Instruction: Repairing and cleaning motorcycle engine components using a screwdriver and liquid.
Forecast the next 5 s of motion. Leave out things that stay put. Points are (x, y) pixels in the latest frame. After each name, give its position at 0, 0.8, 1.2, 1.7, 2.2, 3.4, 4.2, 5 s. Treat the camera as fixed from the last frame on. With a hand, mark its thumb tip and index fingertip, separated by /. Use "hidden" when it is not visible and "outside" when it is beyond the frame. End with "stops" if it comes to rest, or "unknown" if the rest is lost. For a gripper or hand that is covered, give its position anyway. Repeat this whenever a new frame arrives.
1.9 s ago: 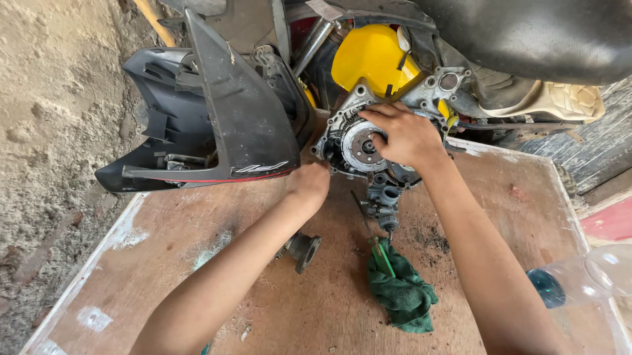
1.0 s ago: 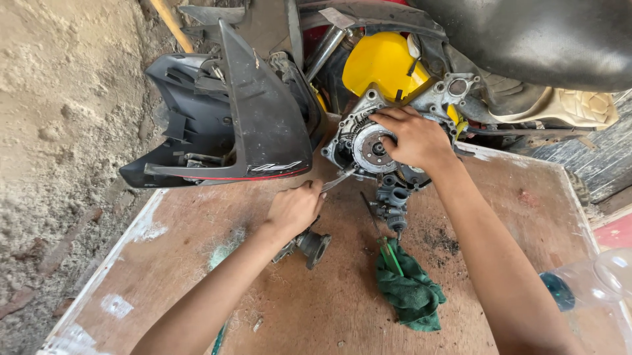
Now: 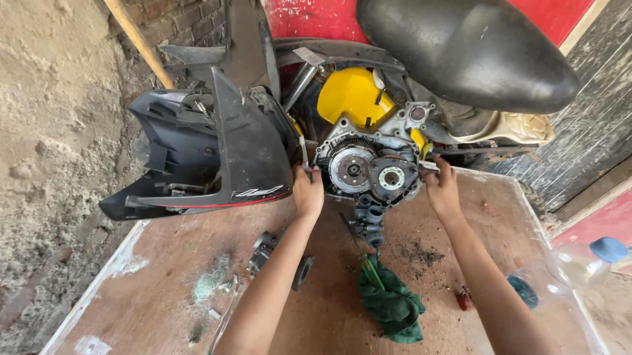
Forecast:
toothbrush: (306, 166) (298, 164) (301, 171) (301, 176) (304, 188) (329, 211) (324, 207) (323, 211)
left hand: (316, 168)/(312, 173) (313, 180)/(303, 173) (317, 188)/(307, 181) (317, 194)/(307, 188) (308, 200)/(309, 202) (323, 212)/(323, 207) (307, 179)/(301, 174) (308, 170)/(317, 186)
right hand: (427, 175)/(434, 156) (396, 181)/(412, 164) (399, 180)/(414, 159) (399, 175)/(415, 160) (435, 161)/(440, 141) (345, 237)/(337, 221) (324, 220)/(325, 216) (321, 227)/(324, 217)

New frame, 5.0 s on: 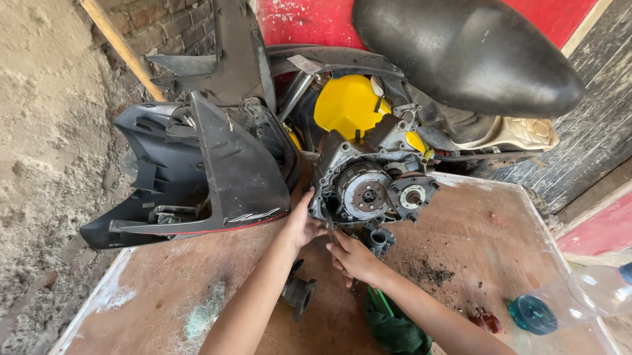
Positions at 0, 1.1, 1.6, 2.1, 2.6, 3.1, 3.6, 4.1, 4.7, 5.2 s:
toothbrush: (331, 229) (336, 232) (333, 234) (335, 237) (339, 232) (343, 225) (346, 218) (348, 220) (343, 221) (354, 229)
right hand: (330, 247)/(331, 234) (339, 250)/(334, 242) (337, 261)/(336, 241) (337, 261)/(330, 255) (342, 262)/(345, 236) (352, 245)/(354, 235) (360, 240)/(356, 239) (361, 236)/(359, 235) (355, 237)/(357, 234) (365, 247)/(366, 225)

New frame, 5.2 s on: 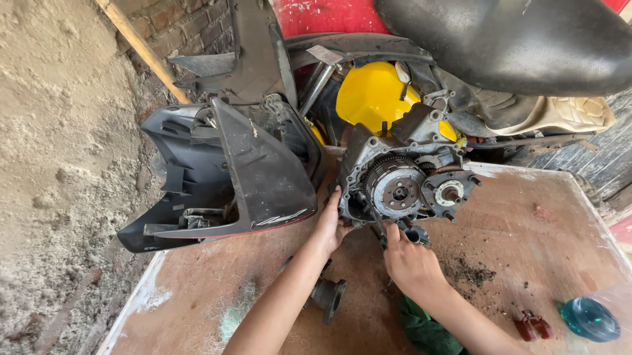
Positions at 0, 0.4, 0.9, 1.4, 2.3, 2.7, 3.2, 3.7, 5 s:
toothbrush: (381, 228) (375, 227) (375, 224) (368, 213) (366, 212) stops
left hand: (336, 189)/(351, 194) (335, 182)/(342, 193) (337, 181)/(342, 191) (340, 181)/(342, 192) (343, 184)/(344, 191) (343, 185)/(343, 192) stops
right hand: (394, 247)/(395, 224) (392, 237)/(381, 223) (390, 236)/(383, 218) (384, 226)/(374, 216) (380, 229)/(368, 215) (383, 238)/(371, 221) (370, 232)/(369, 218) (374, 234)/(370, 221) (380, 232)/(366, 214)

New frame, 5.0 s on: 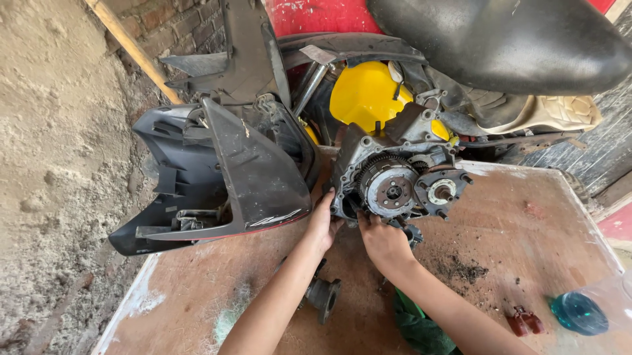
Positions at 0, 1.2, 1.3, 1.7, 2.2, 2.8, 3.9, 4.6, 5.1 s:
toothbrush: (358, 213) (358, 212) (358, 213) (359, 212) (372, 221) (372, 223) (368, 237) (360, 222) (354, 225)
left hand: (336, 182)/(333, 189) (334, 185)/(340, 195) (335, 182)/(342, 193) (335, 185)/(343, 195) (334, 188)/(349, 192) (334, 188)/(350, 193) (330, 188)/(349, 193) (319, 184)/(348, 191) (318, 184)/(345, 190)
right hand: (375, 230)/(361, 212) (374, 231)/(365, 213) (372, 233)/(362, 212) (375, 229)/(364, 215) (392, 238)/(387, 214) (386, 245)/(383, 217) (391, 257)/(386, 239) (388, 245)/(372, 217) (376, 248)/(362, 220)

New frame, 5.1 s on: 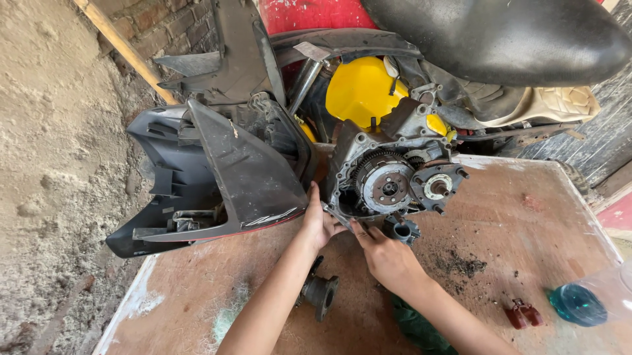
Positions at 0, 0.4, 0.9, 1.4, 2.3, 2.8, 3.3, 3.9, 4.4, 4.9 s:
toothbrush: (348, 224) (372, 255) (437, 262) hidden hidden hidden hidden hidden (449, 297) (449, 297)
clear plastic bottle with blue cap: (604, 295) (604, 295) (604, 295) (604, 295) outside (526, 278) (364, 285) (352, 271) (377, 277) (339, 275)
left hand: (312, 183)/(340, 189) (317, 185)/(334, 190) (334, 223)/(338, 218) (432, 282)/(430, 263) outside/(620, 234) (474, 258)/(473, 230) (339, 263)/(329, 246) (341, 258)/(325, 235) (343, 257)/(335, 248) (332, 231)/(315, 223)
right hand: (371, 246)/(356, 219) (402, 270)/(391, 249) (466, 287)/(454, 263) (468, 306)/(473, 291) (613, 284)/outside (499, 273)/(524, 225) (345, 259)/(352, 241) (339, 240)/(347, 226) (357, 251)/(362, 230) (326, 229)/(329, 235)

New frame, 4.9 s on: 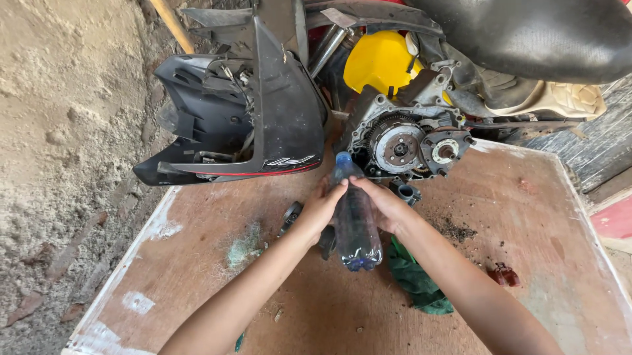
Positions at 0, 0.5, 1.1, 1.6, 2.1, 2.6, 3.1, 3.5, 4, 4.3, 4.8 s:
toothbrush: (444, 254) (444, 254) (444, 254) (444, 254) (444, 254) (444, 254) (444, 254) (444, 254) (450, 228) (395, 203) (356, 167)
clear plastic bottle with blue cap: (354, 214) (362, 225) (360, 210) (361, 216) (385, 197) (494, 176) (509, 176) (498, 184) stops
left hand: (353, 176)/(334, 173) (363, 204)/(343, 185) (352, 181)/(332, 174) (360, 202)/(339, 181) (384, 210)/(364, 172) (482, 203)/(472, 157) (496, 198)/(493, 160) (428, 208)/(437, 188) (344, 182)/(328, 164) (336, 172)/(325, 159) (333, 174)/(326, 160)
right hand: (347, 175)/(346, 185) (357, 194)/(359, 195) (345, 170)/(344, 185) (359, 187)/(360, 189) (385, 192)/(390, 171) (480, 185)/(503, 161) (495, 184)/(520, 172) (462, 242)/(456, 233) (458, 247)/(466, 241) (411, 227)/(409, 214) (375, 193)/(360, 169)

